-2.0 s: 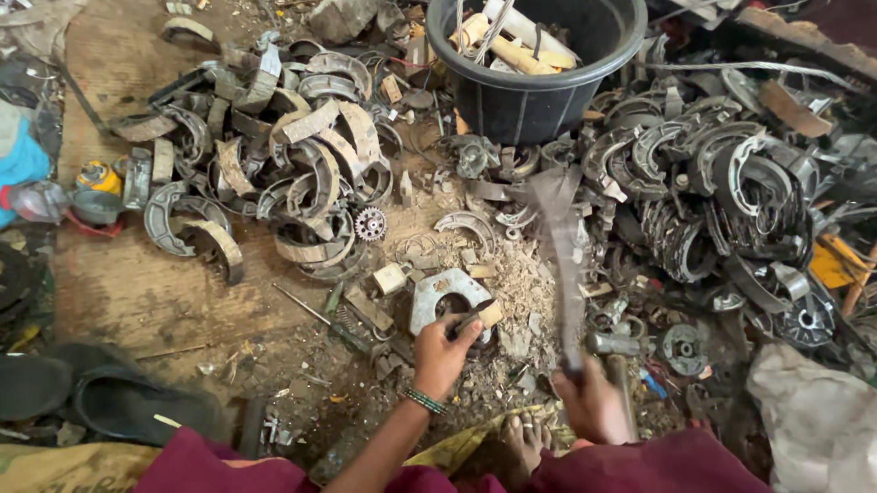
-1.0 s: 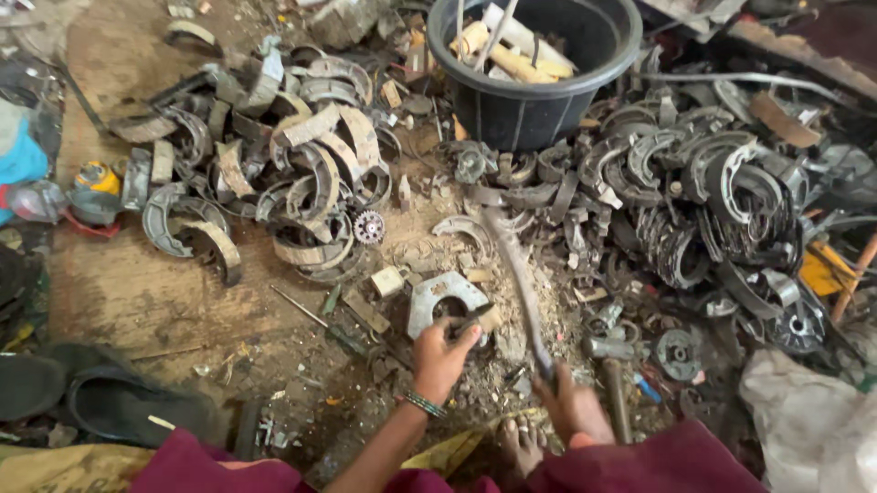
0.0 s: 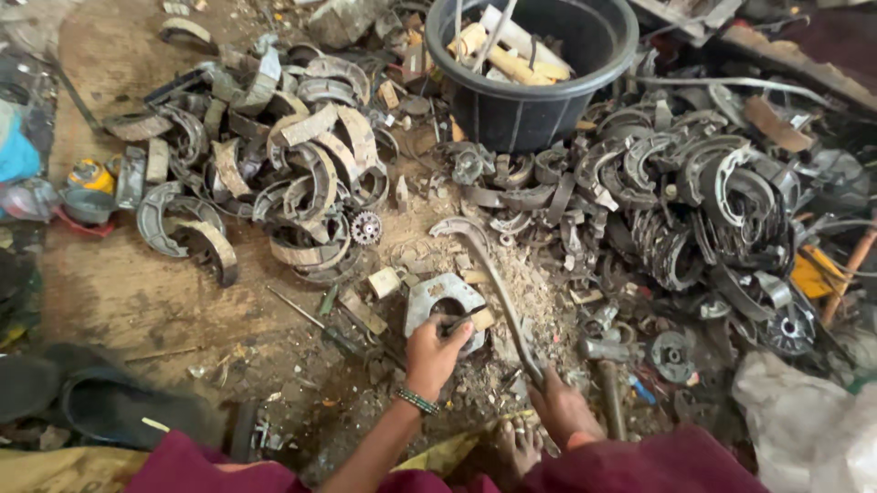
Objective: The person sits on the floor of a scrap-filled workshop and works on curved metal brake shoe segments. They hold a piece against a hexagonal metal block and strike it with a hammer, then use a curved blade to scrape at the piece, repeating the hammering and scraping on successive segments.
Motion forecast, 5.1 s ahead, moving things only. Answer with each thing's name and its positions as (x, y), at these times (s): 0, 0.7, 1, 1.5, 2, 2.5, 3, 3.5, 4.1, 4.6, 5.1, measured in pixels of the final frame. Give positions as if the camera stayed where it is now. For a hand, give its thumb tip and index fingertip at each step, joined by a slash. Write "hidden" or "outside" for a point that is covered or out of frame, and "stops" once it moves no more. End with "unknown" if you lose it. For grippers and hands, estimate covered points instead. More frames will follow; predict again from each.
curved machete blade: (504, 301) (557, 257) (669, 267) (772, 374) (789, 358) (679, 243) (576, 245) (527, 273) (537, 266) (503, 294) (499, 304)
right hand: (522, 375)/(533, 363) (558, 361)/(564, 364) (564, 352)/(571, 350) (640, 363)/(643, 351) (681, 354)/(681, 335) (610, 352)/(616, 338) (561, 353)/(575, 350) (538, 360)/(553, 354) (546, 358)/(561, 344) (523, 373)/(542, 361) (520, 374)/(535, 357)

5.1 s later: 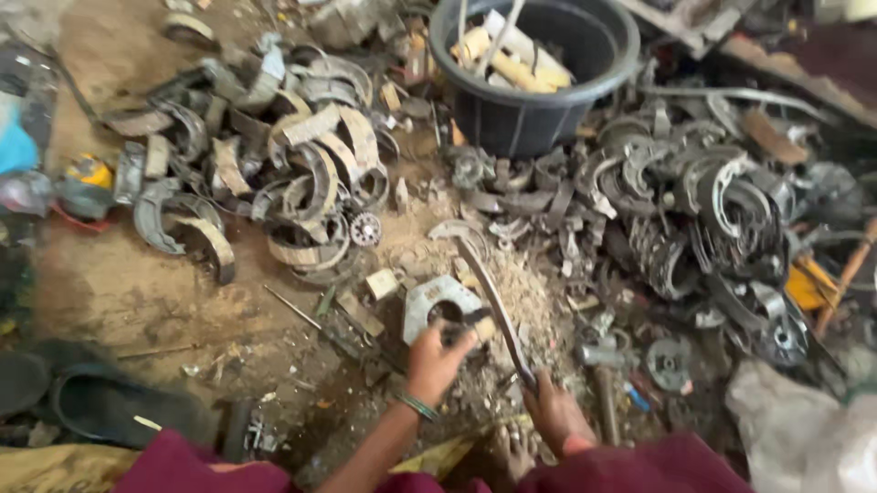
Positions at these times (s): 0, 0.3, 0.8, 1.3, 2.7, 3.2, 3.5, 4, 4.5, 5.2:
curved machete blade: (496, 308) (771, 351) (678, 260) (544, 266) (775, 394) (714, 257) (672, 278) (491, 306) (495, 313) (500, 311)
curved brake shoe with tan lining: (473, 329) (467, 325) (467, 327) (469, 326) (469, 328) (465, 320) (453, 322) (452, 326) (452, 323) (443, 337)
left hand: (469, 335)/(456, 332) (464, 331)/(455, 332) (465, 333)/(456, 332) (468, 334)/(453, 332) (462, 333)/(454, 333) (443, 323)/(446, 320) (434, 321)/(439, 321) (440, 323)/(442, 323) (438, 324)/(439, 323) (418, 336)/(409, 323)
right hand: (516, 379)/(531, 362) (650, 372)/(639, 360) (595, 369)/(596, 362) (551, 365)/(566, 369) (663, 379)/(658, 357) (618, 354)/(614, 354) (595, 372)/(589, 368) (509, 379)/(523, 371) (512, 382)/(521, 381) (506, 396)/(515, 393)

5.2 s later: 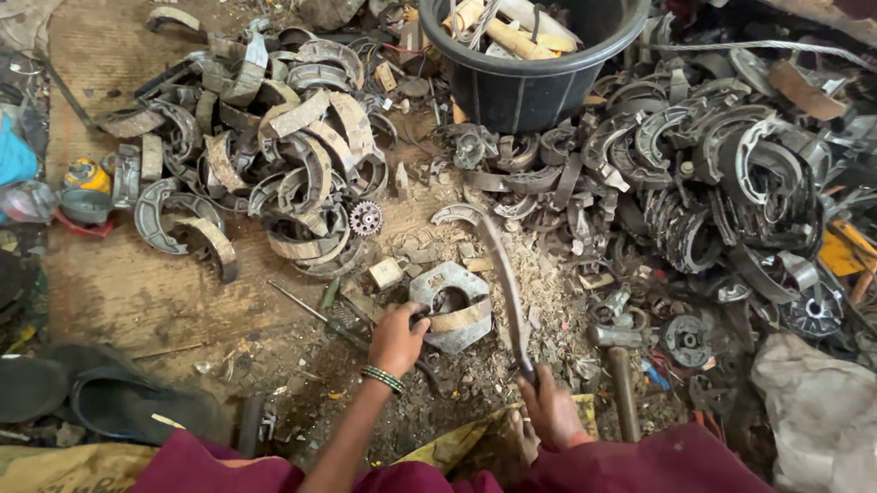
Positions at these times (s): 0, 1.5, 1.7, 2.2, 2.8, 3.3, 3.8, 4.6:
curved machete blade: (510, 290) (756, 298) (565, 286) (771, 361) (781, 360) (762, 291) (616, 232) (768, 366)
curved brake shoe with tan lining: (452, 319) (466, 318) stops
left hand: (427, 320)/(418, 306) (452, 327)/(455, 311) (453, 328)/(453, 315) (454, 326)/(455, 313) (448, 331)/(451, 324) stops
right hand: (518, 376)/(527, 372) (629, 341)/(621, 333) (532, 357)/(542, 353) (627, 349)/(618, 338) (663, 357)/(647, 341) (644, 338)/(629, 334) (587, 341)/(580, 335) (607, 363)/(616, 333)

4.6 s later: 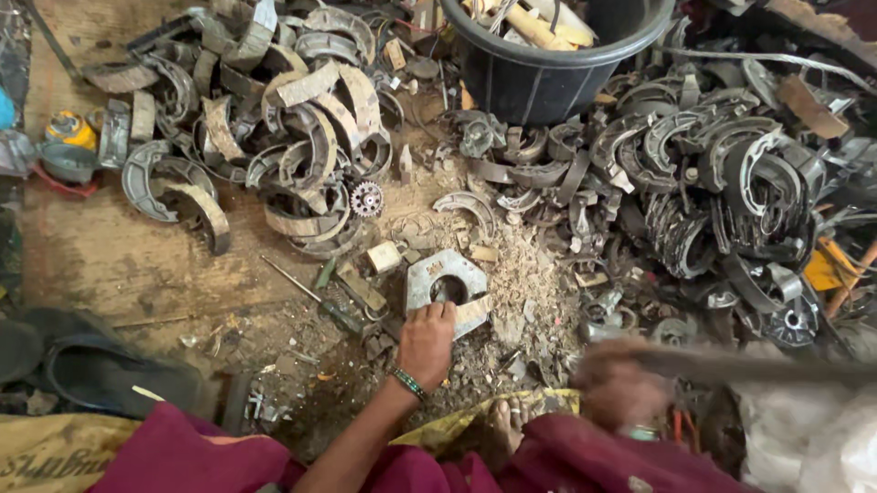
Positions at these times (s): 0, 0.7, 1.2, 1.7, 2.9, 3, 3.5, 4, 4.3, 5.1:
curved machete blade: (754, 370) (493, 284) (641, 267) (777, 391) (707, 359) (498, 291) (700, 323) (776, 385) (566, 250) (773, 343)
right hand: (598, 358)/(608, 329) (518, 346)/(520, 338) (552, 332)/(564, 325) (618, 349)/(624, 333) (561, 330)/(571, 313) (533, 343)/(544, 330) (563, 344)/(571, 332) (632, 334)/(648, 316) (545, 339)/(559, 332) (634, 340)/(635, 328)

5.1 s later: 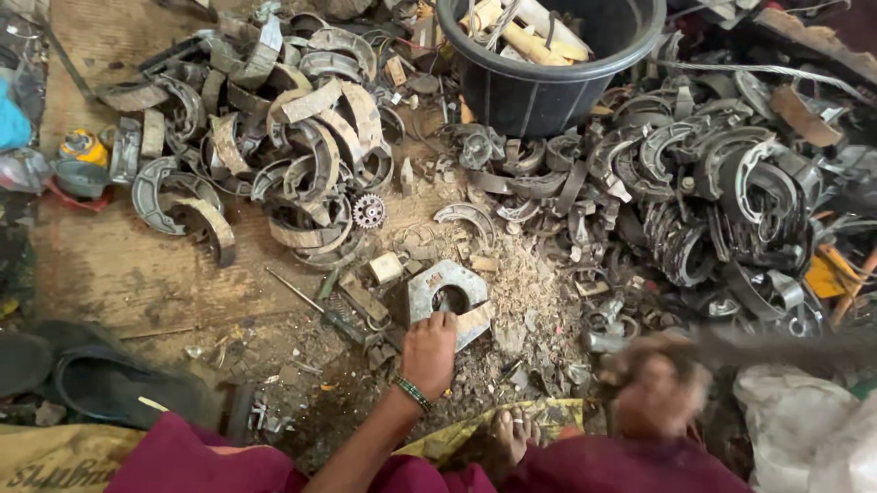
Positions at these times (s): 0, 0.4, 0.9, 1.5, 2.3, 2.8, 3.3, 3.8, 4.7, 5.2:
curved machete blade: (774, 348) (540, 282) (504, 305) (515, 294) (515, 292) (494, 319) (611, 308) (639, 286) (488, 292) (487, 290)
left hand: (445, 332)/(447, 325) (441, 331)/(443, 320) (441, 332)/(443, 322) (440, 333)/(442, 322) (443, 336)/(440, 319) (456, 347)/(440, 324) (461, 336)/(455, 332) (458, 335)/(447, 325) (467, 332)/(452, 322) (469, 335)/(456, 324)
right hand: (635, 347)/(636, 335) (546, 355)/(552, 355) (521, 356)/(533, 353) (522, 355)/(536, 338) (520, 364)/(533, 353) (497, 393)/(510, 379) (539, 384)/(554, 371) (558, 368)/(567, 361) (512, 360)/(525, 354) (512, 361)/(523, 347)

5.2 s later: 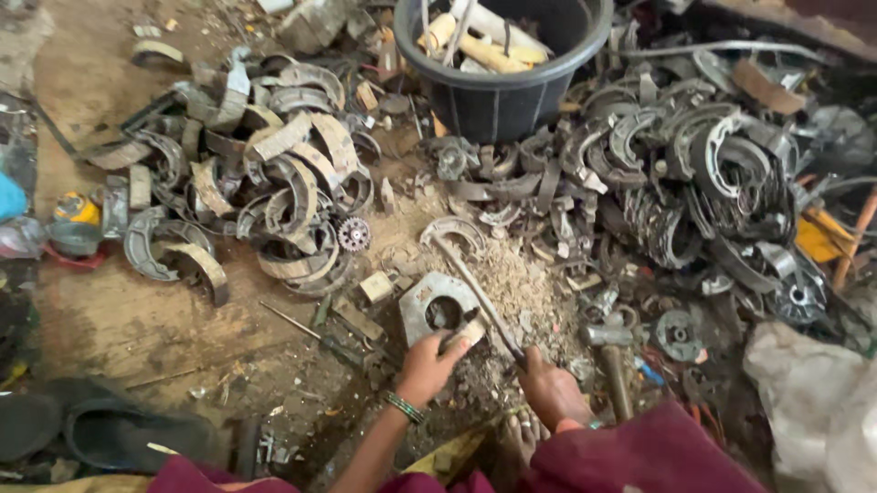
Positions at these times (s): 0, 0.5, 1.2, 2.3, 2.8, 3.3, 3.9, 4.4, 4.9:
curved machete blade: (480, 294) (481, 306) (548, 274) (531, 282) (523, 287) (512, 298) (562, 274) (521, 308) (498, 331)
left hand: (465, 341)/(453, 332) (470, 341)/(457, 335) (467, 336)/(454, 332) (462, 338)/(448, 334) (462, 339)/(449, 333) (461, 334)/(453, 334) (470, 337)/(461, 329) (457, 333)/(450, 329) (458, 345)/(440, 319)
right hand: (512, 362)/(522, 347) (531, 355)/(542, 362) (554, 363)/(565, 363) (544, 367)/(558, 350) (539, 366)/(555, 356) (533, 373)/(547, 365) (565, 364)/(575, 356) (532, 381)/(549, 359) (511, 397)/(523, 373)

